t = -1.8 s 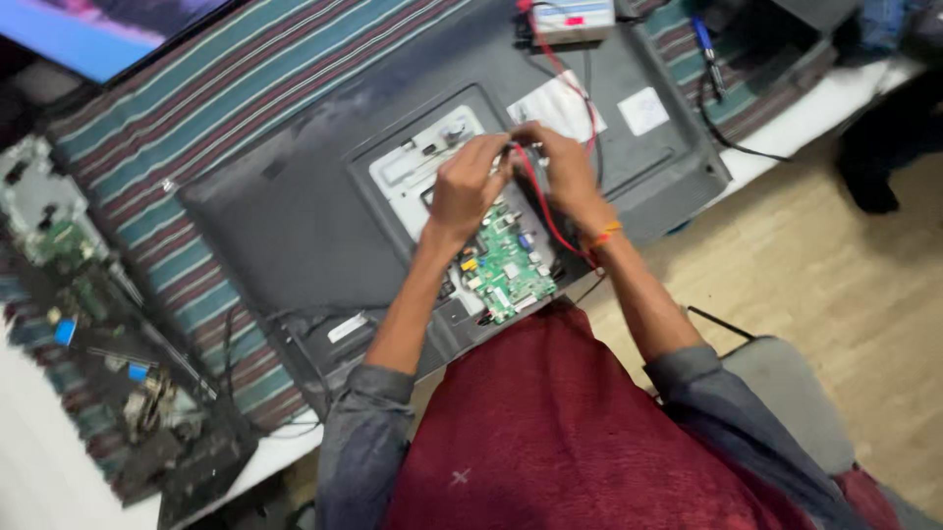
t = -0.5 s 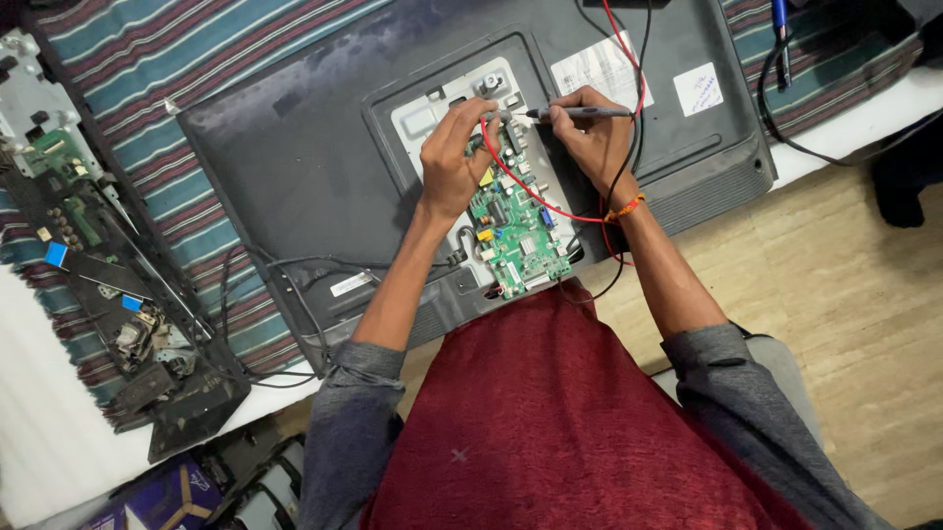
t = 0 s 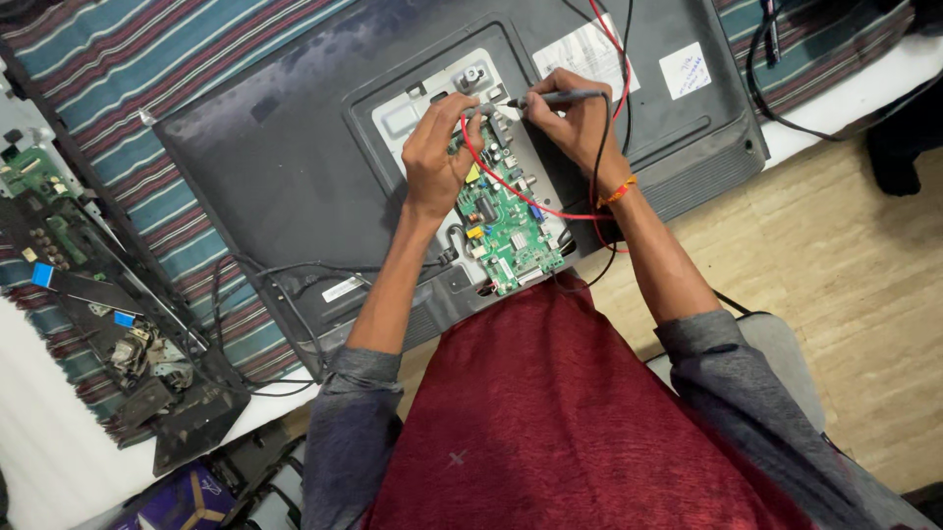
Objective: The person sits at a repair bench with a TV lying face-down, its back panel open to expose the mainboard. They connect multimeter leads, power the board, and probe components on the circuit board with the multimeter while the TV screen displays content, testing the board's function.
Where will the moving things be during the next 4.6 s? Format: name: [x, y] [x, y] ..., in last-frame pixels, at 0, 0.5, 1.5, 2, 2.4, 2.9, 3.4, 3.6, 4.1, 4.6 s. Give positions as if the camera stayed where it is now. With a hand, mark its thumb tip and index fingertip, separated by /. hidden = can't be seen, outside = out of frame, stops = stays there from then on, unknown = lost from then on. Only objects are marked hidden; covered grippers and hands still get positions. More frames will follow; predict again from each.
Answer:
grey test probe with black lead: [560, 97] [536, 81] [531, 79] stops
right hand: [529, 97]/[533, 96] [512, 89]/[522, 86] [510, 86]/[520, 85] stops

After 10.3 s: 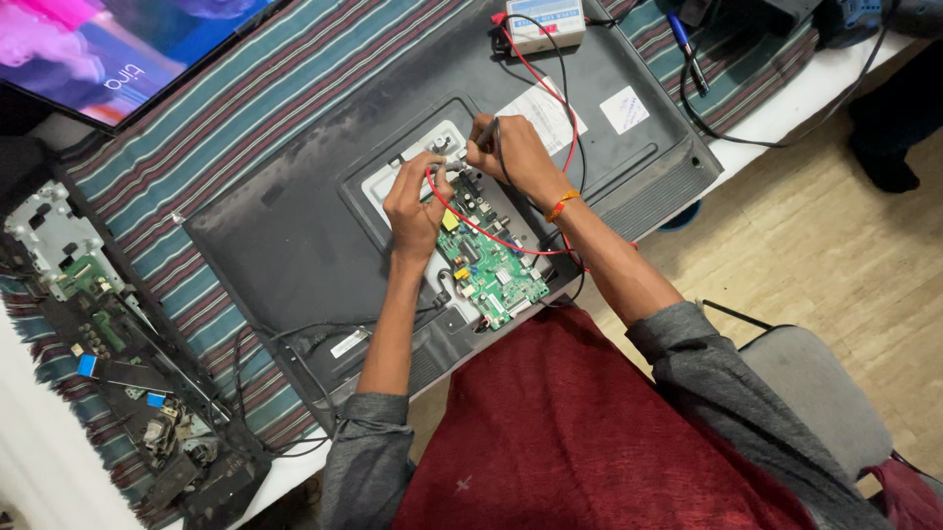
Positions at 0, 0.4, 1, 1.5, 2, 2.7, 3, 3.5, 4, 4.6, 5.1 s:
grey test probe with red lead: [438, 166] [428, 172] [425, 180] stops
grey test probe with black lead: [485, 134] [477, 141] [467, 152] stops
left hand: [444, 173]/[436, 157] [433, 176]/[426, 161] [425, 186]/[418, 170] [418, 189]/[412, 174] stops
right hand: [466, 147]/[480, 145] [462, 151]/[474, 148] [455, 161]/[470, 152] [452, 164]/[465, 155] stops

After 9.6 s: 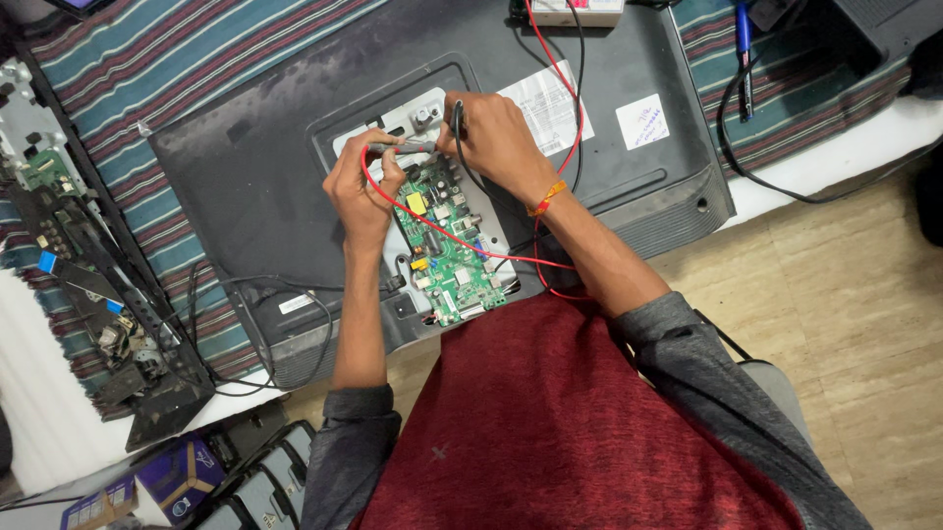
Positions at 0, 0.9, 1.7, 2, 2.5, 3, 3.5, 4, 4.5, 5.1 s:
grey test probe with red lead: [401, 147] [401, 149] [399, 149] [400, 148] [401, 148] [409, 138] [421, 126] [414, 129] [416, 136] [411, 136]
grey test probe with black lead: [455, 119] [458, 120] [456, 119] [456, 118] [457, 118] [464, 110] [469, 106] [472, 102] [466, 96] [466, 92]
left hand: [391, 151]/[388, 134] [391, 153]/[388, 136] [389, 152]/[388, 137] [389, 153]/[386, 136] [391, 152]/[388, 137] [409, 141]/[400, 129] [430, 128]/[424, 116] [425, 132]/[421, 124] [423, 139]/[421, 129] [418, 139]/[419, 133]
right hand: [439, 132]/[459, 123] [441, 136]/[460, 125] [440, 132]/[460, 125] [439, 133]/[459, 125] [441, 136]/[460, 126] [443, 126]/[462, 120] [447, 119]/[465, 115] stops

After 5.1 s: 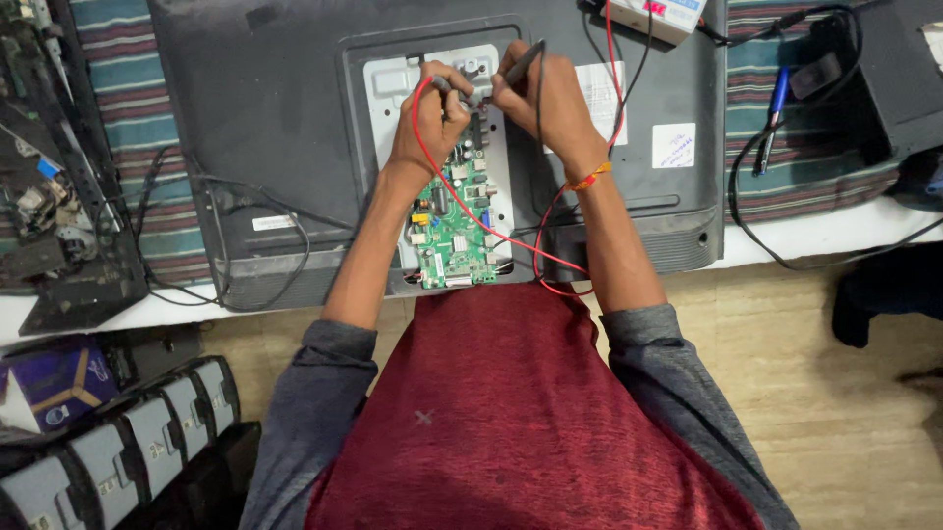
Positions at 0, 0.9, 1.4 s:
left hand: [455, 96]/[458, 90] [452, 96]/[458, 86] [438, 104]/[443, 100]

